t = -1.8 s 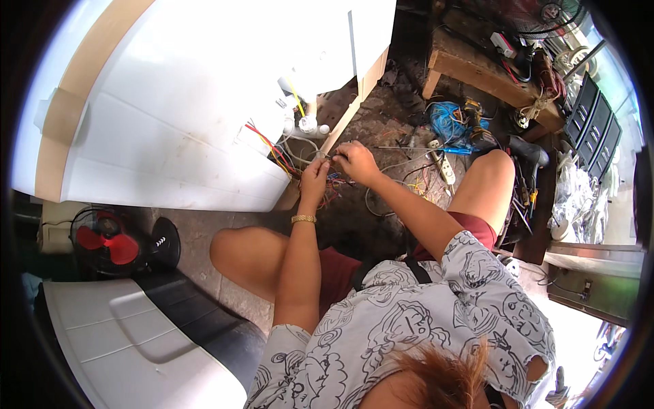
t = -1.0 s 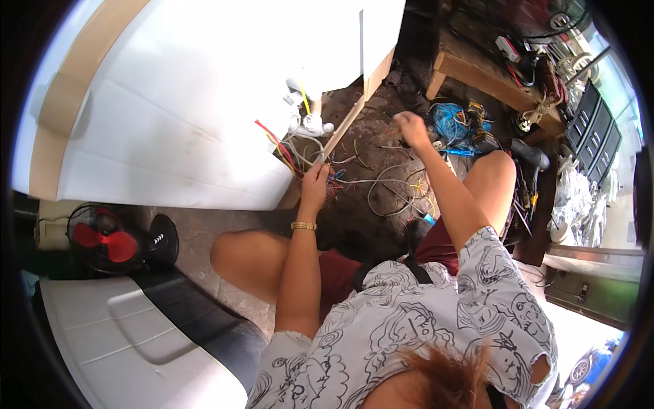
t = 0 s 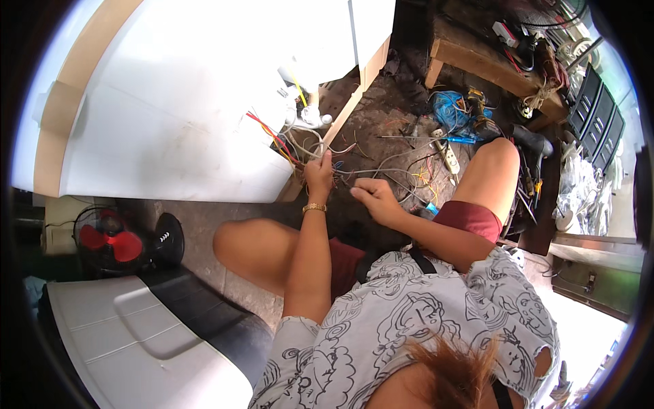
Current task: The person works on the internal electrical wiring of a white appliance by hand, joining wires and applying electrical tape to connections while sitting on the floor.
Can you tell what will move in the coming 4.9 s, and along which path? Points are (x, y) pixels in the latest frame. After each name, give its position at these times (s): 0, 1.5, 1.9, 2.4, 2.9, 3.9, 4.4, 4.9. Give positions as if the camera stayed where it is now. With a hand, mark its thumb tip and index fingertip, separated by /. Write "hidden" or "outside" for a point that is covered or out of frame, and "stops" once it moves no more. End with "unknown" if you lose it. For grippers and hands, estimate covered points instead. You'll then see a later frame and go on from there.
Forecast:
left hand: (329, 151)/(327, 170) (331, 140)/(337, 152) (332, 156)/(334, 154) (325, 153)/(330, 148) (318, 140)/(321, 137) (318, 144)/(319, 141) (321, 150)/(322, 147) (327, 156)/(327, 152)
right hand: (353, 192)/(362, 199) (513, 141)/(496, 144) (393, 149)/(395, 143) (393, 160)/(396, 153) (401, 166)/(405, 161) (349, 213)/(351, 212) (385, 214)/(387, 211) (333, 152)/(331, 148)

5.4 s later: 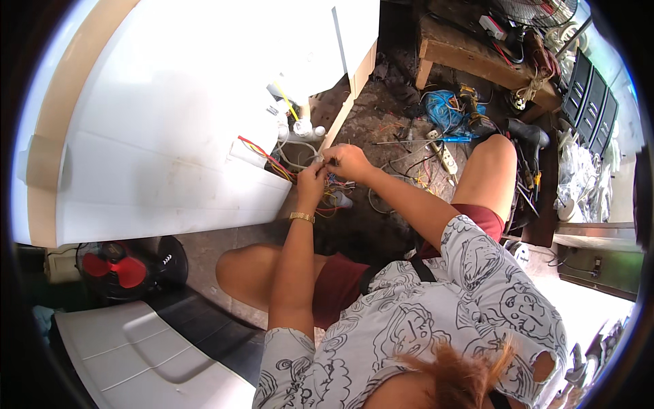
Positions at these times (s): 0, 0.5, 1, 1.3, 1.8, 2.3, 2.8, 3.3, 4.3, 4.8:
black electrical tape roll: (332, 162) (349, 160) (332, 165) (328, 165) (324, 173) (323, 177) stops
right hand: (327, 167)/(327, 161) (348, 157)/(348, 138) (343, 162)/(337, 150) (338, 169)/(334, 154) (331, 176)/(331, 165) (331, 173)/(332, 157) (330, 175)/(333, 160) (332, 178)/(335, 163) (336, 172)/(336, 168) (335, 173)/(338, 167)

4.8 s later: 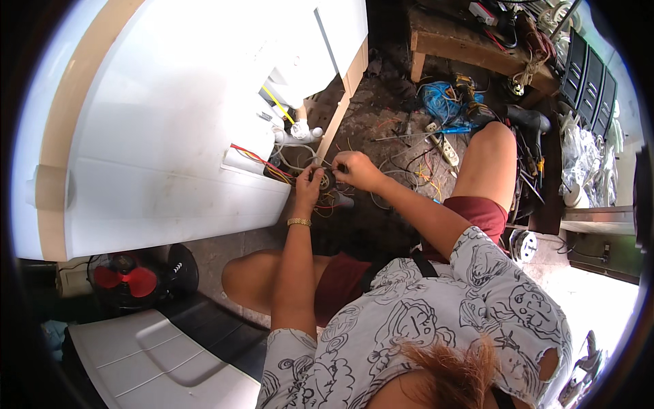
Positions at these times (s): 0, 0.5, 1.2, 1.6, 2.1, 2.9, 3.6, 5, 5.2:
black electrical tape roll: (325, 181) (325, 179) (326, 176) (327, 174) (322, 171) (323, 166) (324, 162) (338, 165) (327, 147)
right hand: (334, 173)/(336, 167) (335, 172)/(337, 167) (333, 169)/(335, 168) (325, 175)/(326, 165) (328, 162)/(328, 158) (320, 166)/(326, 162) (323, 168)/(319, 148) (347, 172)/(335, 146) (335, 156)/(326, 130)

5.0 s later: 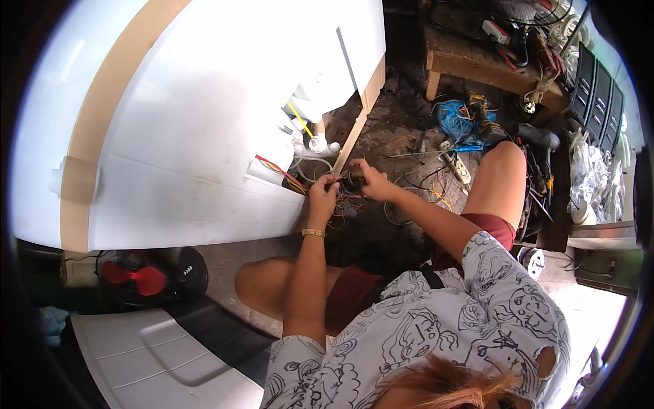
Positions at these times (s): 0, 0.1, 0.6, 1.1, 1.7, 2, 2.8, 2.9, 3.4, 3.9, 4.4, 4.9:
black electrical tape roll: (354, 180) (344, 162) (348, 187) (332, 170) (333, 155) (347, 183) (352, 188) (356, 182) (326, 179) (340, 146) (350, 183) (343, 176)
right hand: (362, 187)/(352, 162) (351, 171)/(343, 145) (365, 196)/(347, 173) (350, 177)/(330, 150) (347, 161)/(339, 133) (362, 197)/(343, 166) (370, 198)/(346, 163) (372, 191)/(350, 159) (347, 187)/(331, 143) (349, 161)/(347, 125) (348, 189)/(344, 175) (340, 178)/(343, 170)

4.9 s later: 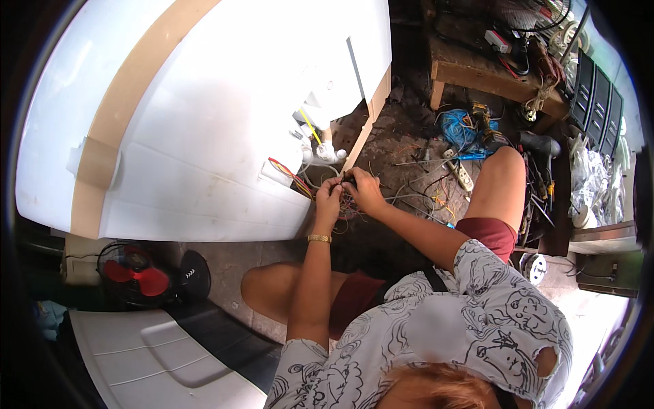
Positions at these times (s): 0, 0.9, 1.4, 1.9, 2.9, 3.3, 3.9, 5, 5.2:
black electrical tape roll: (348, 182) (359, 200) (355, 210) (340, 187) (347, 206) (336, 181) (349, 192) (333, 286) (353, 243)
left hand: (340, 185)/(341, 179) (350, 196)/(338, 194) (346, 205)/(328, 201) (329, 191)/(321, 185) (350, 210)/(334, 207) (342, 185)/(329, 170) (343, 188)/(342, 181) (354, 180)/(348, 186) (368, 195)/(341, 171)
right hand: (346, 184)/(349, 175) (352, 185)/(350, 185) (348, 194)/(346, 193) (353, 200)/(355, 197) (352, 191)/(354, 190) (354, 194)/(356, 190) (345, 204)/(343, 176) (343, 261)/(332, 239) (359, 179)/(358, 182)

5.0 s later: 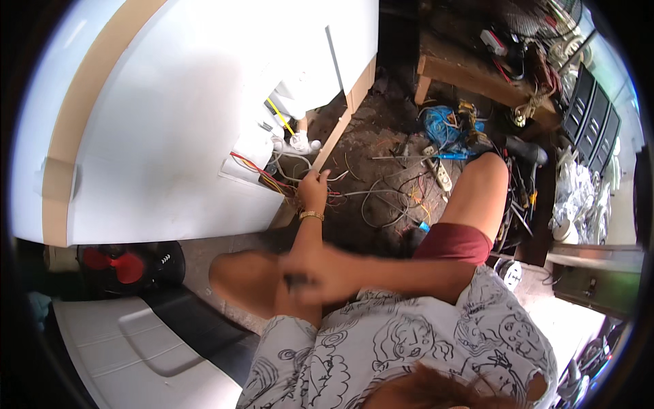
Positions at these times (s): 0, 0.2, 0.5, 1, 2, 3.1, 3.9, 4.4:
black electrical tape roll: (297, 280) (323, 237) (350, 192) (352, 187) hidden hidden (403, 178) (403, 178)
bundle of multicolored wires: (317, 192) (328, 185) (322, 190) (328, 189) (318, 195) (312, 197) (305, 199) (307, 199)
grey power cord: (288, 170) (288, 170) (288, 170) (288, 170) (288, 170) (288, 170) (302, 162) (320, 160)
left hand: (333, 169)/(326, 174) (346, 186)/(321, 159) (344, 187)/(319, 167) (331, 185)/(328, 179) (327, 182)/(329, 180) (303, 184)/(306, 186) (281, 211)/(286, 207) (286, 215)/(288, 213)
right hand: (310, 255)/(301, 231) (336, 170)/(336, 173) (327, 183)/(333, 194) (334, 175)/(338, 186) (332, 178)/(327, 176) (349, 161)/(358, 154) (316, 176)/(316, 179) (348, 171)/(346, 179)

